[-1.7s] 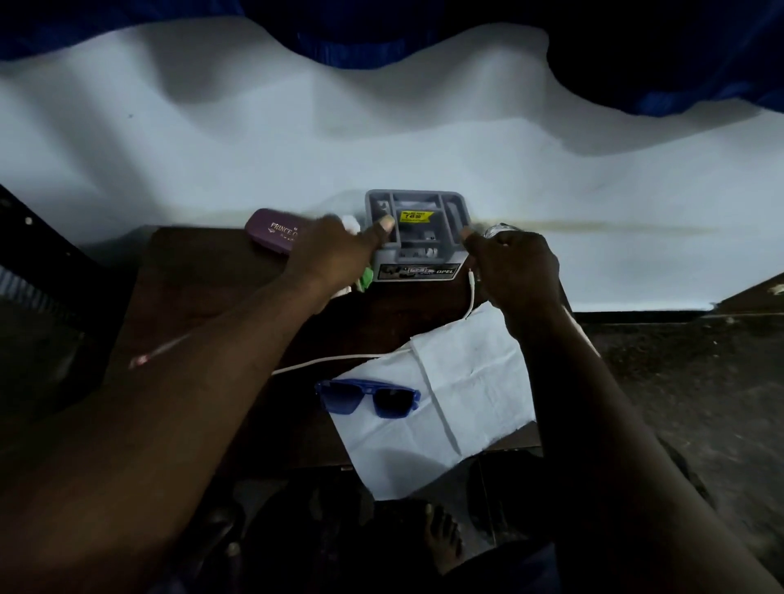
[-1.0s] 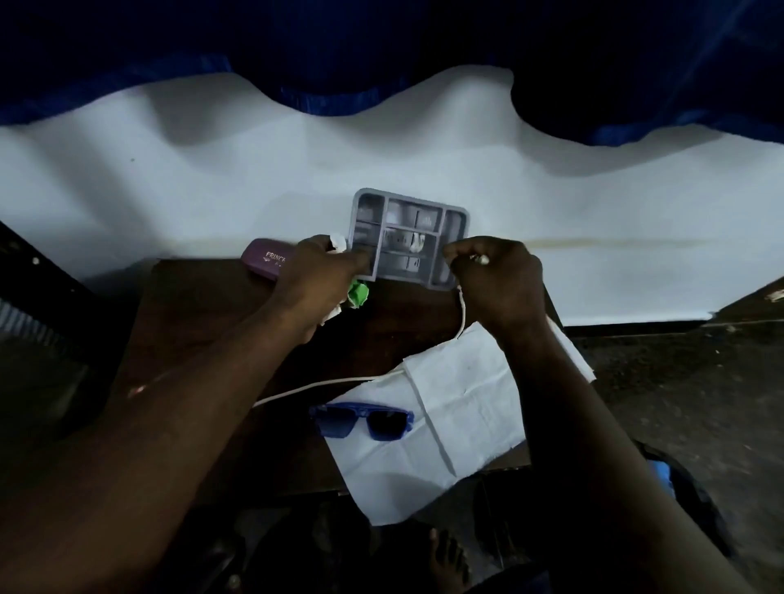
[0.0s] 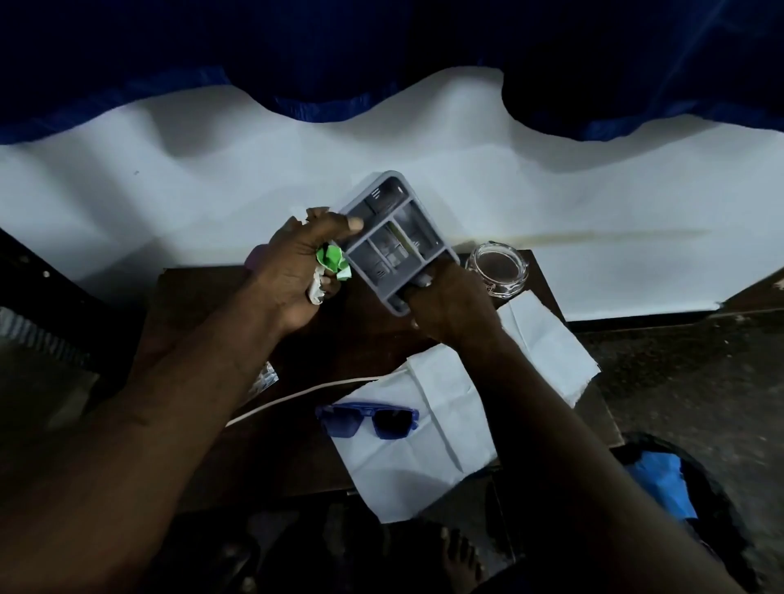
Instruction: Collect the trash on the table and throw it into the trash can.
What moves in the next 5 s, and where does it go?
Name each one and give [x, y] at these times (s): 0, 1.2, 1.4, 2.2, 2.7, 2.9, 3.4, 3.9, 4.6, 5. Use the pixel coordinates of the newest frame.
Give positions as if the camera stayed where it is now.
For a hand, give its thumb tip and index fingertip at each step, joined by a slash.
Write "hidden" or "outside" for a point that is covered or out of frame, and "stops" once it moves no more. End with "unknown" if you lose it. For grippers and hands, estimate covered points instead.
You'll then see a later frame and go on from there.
gray compartment organizer box: [394, 241] [395, 217] [389, 218] [394, 195] [397, 238] [384, 234] [339, 221] [343, 236] [388, 241] [410, 271]
bunch of crumpled white and green paper: [328, 267] [325, 247] [324, 243] [326, 228] [331, 251] [319, 252] [280, 245] [281, 263] [330, 266] [358, 313]
small crumpled white paper scrap: hidden [406, 300] [400, 308] [371, 320] [371, 320] [371, 320] [371, 320] [369, 318] [447, 304] [453, 283]
left hand: [364, 230]/[339, 225] [374, 227]/[352, 184] [374, 229]/[350, 179] [371, 260]/[352, 157] [361, 297]/[367, 185] [355, 296]/[347, 185] [328, 245]/[297, 185] [305, 235]/[295, 232] [352, 234]/[337, 241] [388, 282]/[376, 294]
right hand: [405, 283]/[415, 283] [406, 273]/[408, 269] [399, 274]/[400, 284] [388, 277]/[390, 281] [417, 297]/[425, 311] [414, 299]/[413, 306] [371, 318]/[378, 291] [374, 321]/[383, 316] [433, 270]/[438, 281] [449, 273]/[458, 285]

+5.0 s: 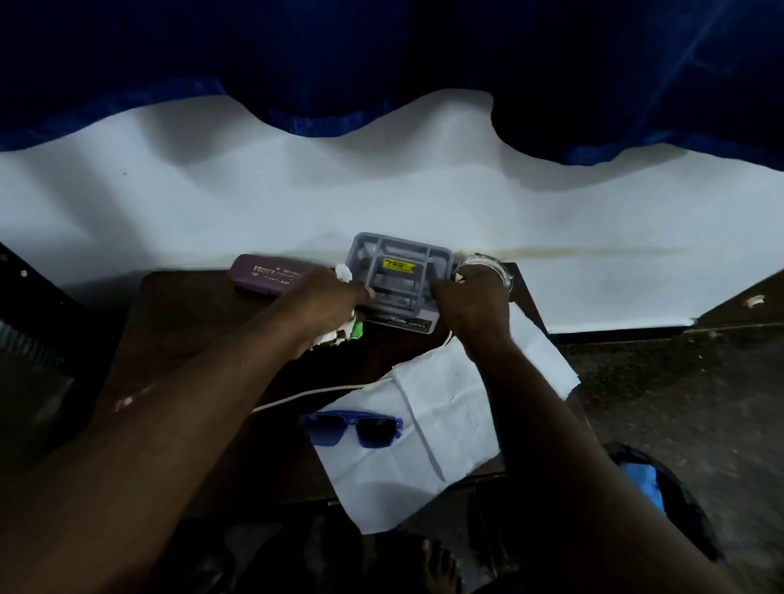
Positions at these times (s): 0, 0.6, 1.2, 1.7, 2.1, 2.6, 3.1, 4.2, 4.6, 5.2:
gray compartment organizer box: [397, 280] [382, 265] [376, 261] stops
bunch of crumpled white and green paper: [344, 321] [344, 315] [335, 314] [386, 318] [435, 321] [507, 326] [559, 359] outside [745, 558] [650, 593]
small crumpled white paper scrap: [438, 294] [446, 266] [470, 259] hidden hidden hidden hidden hidden hidden hidden
left hand: [375, 290]/[363, 302] [362, 283]/[347, 300] [347, 287]/[336, 300] [361, 243]/[372, 268] [448, 319]/[466, 312] [527, 253]/[517, 278] [556, 329]/[571, 344] outside outside/[769, 580] [659, 487]/[644, 482]
right hand: [435, 283]/[444, 296] [424, 269]/[424, 269] [447, 255]/[444, 271] [411, 299]/[402, 299] [454, 311]/[440, 305] [519, 312]/[476, 299] [576, 301]/[553, 320] outside [735, 561]/[713, 540] [667, 523]/[671, 505]

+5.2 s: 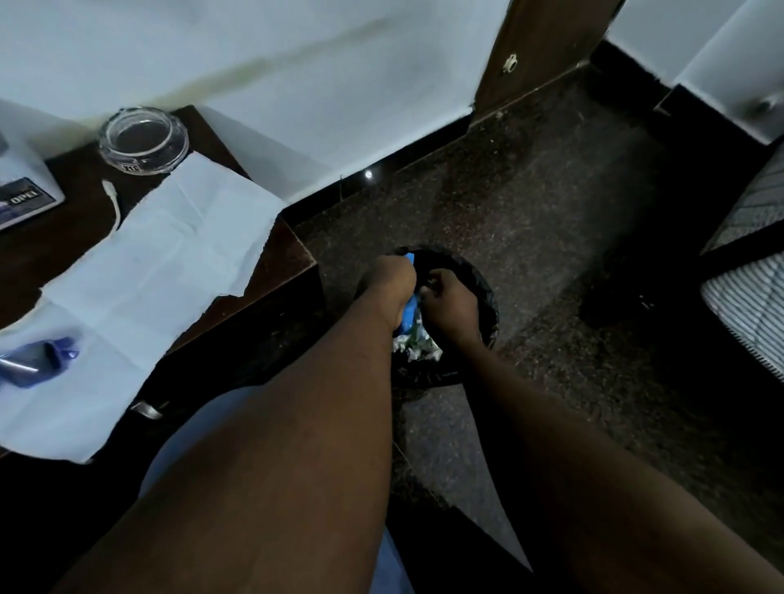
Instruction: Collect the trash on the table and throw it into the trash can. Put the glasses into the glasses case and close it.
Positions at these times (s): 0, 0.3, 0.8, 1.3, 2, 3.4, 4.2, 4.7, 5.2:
left hand: [397, 264]/[399, 267] [373, 239]/[381, 264] [387, 221]/[396, 252] [222, 170]/[262, 206] outside outside outside outside outside
right hand: [425, 290]/[432, 274] [403, 312]/[408, 297] [425, 286]/[427, 283] [313, 232]/[311, 231] outside outside outside outside outside

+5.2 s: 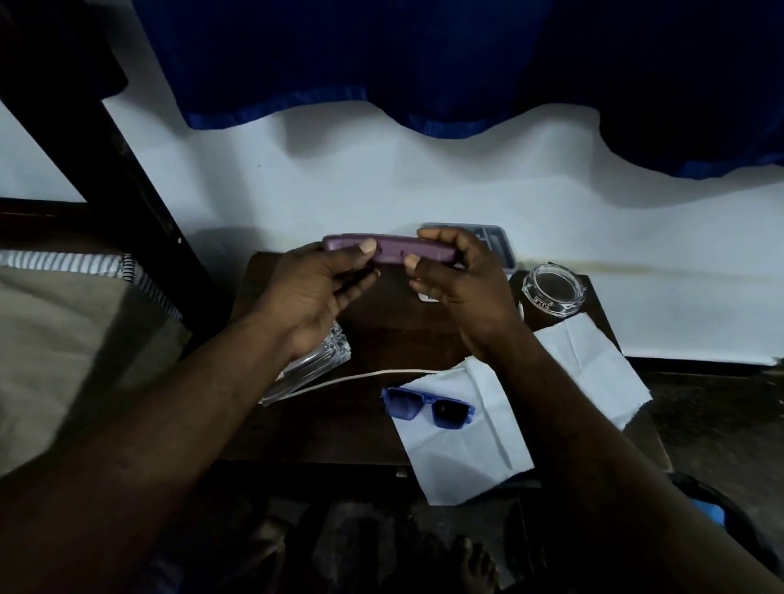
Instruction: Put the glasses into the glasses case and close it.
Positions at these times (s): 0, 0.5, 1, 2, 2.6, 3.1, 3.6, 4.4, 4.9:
purple glasses case: [390, 250] [396, 251] [387, 258] [388, 275] [399, 260] [414, 259] [402, 256] stops
left hand: [373, 250]/[369, 242] [380, 248]/[374, 244] [376, 253]/[370, 254] [388, 267]/[386, 268] [359, 302]/[377, 257] [366, 262]/[382, 258] [359, 276]/[373, 261] [362, 268]/[371, 256] [365, 239]/[371, 250]
right hand: [410, 261]/[419, 237] [416, 247]/[417, 229] [403, 254]/[410, 259] [412, 274]/[396, 264] [431, 235]/[423, 238] [445, 239]/[441, 233] [439, 283]/[442, 246] [447, 262]/[461, 261] [428, 411]/[436, 380]

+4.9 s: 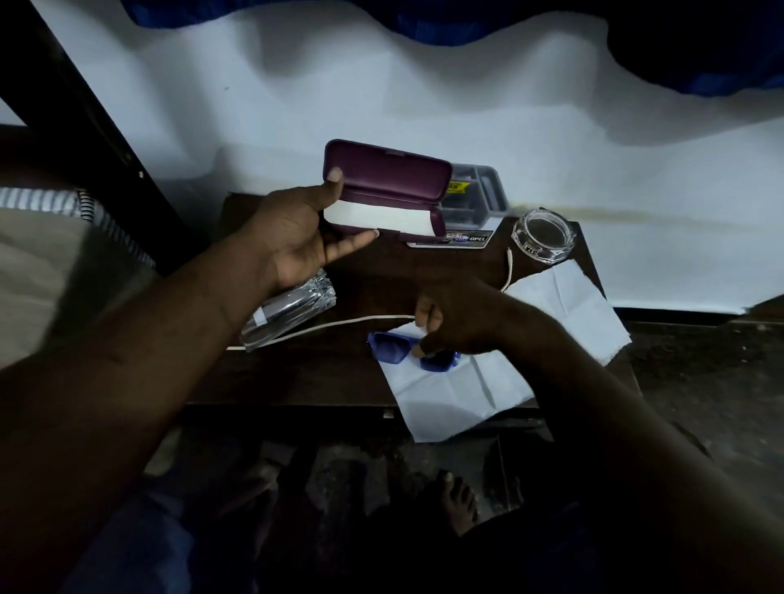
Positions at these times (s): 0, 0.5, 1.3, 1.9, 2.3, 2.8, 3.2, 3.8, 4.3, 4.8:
purple glasses case: [386, 191] [387, 193] [403, 209] [401, 196] [406, 200] [402, 200] [397, 197] [407, 195] [399, 217] [396, 213]
blue sunglasses: [413, 350] [408, 333] [418, 207] [392, 226] [395, 223] [390, 228] [393, 224] [396, 223] hidden hidden
left hand: [349, 173]/[355, 188] [342, 170]/[354, 187] [360, 176]/[378, 203] [352, 170]/[376, 200] [360, 176]/[380, 206] [349, 183]/[373, 207] [343, 178]/[366, 196] [333, 175]/[368, 189] [376, 205]/[377, 204] [372, 205]/[367, 204]
right hand: [415, 354]/[423, 325] [421, 346]/[424, 327] [421, 234]/[425, 187] [407, 224]/[403, 202] [415, 220]/[408, 200] [399, 232]/[394, 217] [441, 164]/[439, 168] [496, 157]/[443, 180] [435, 210]/[432, 196] [427, 209]/[428, 205]

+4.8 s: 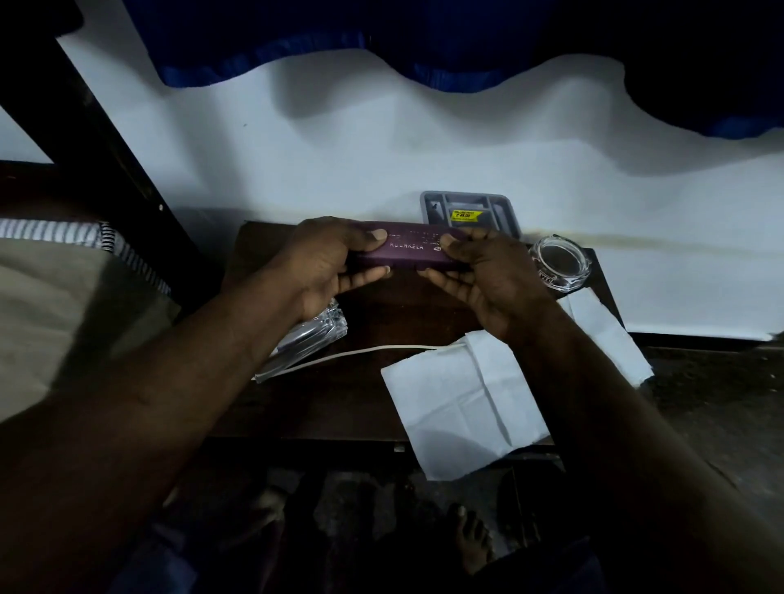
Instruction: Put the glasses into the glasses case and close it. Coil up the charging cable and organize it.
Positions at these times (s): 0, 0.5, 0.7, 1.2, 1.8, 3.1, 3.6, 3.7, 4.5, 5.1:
purple glasses case: [409, 245] [381, 253] [351, 241] [355, 248] [372, 244] [372, 247] stops
white charging cable: [393, 347] [393, 347] [393, 347] [393, 347] [393, 347] [393, 347] [393, 347] [397, 347] [359, 330] [368, 220]
left hand: [385, 237]/[380, 236] [355, 285]/[347, 242] [335, 268]/[320, 235] [331, 274]/[321, 234] [349, 267]/[341, 229] [358, 277]/[354, 204] [389, 334]/[396, 302] [365, 320]/[372, 302] [301, 319]/[302, 315] [277, 193]/[299, 216]
right hand: [440, 241]/[441, 236] [411, 253]/[414, 251] [401, 256]/[409, 246] [382, 274]/[382, 257] [419, 269]/[417, 259] [398, 295]/[405, 287] [443, 346]/[447, 340] [440, 344]/[444, 343] [413, 333]/[398, 328] [435, 261]/[426, 262]

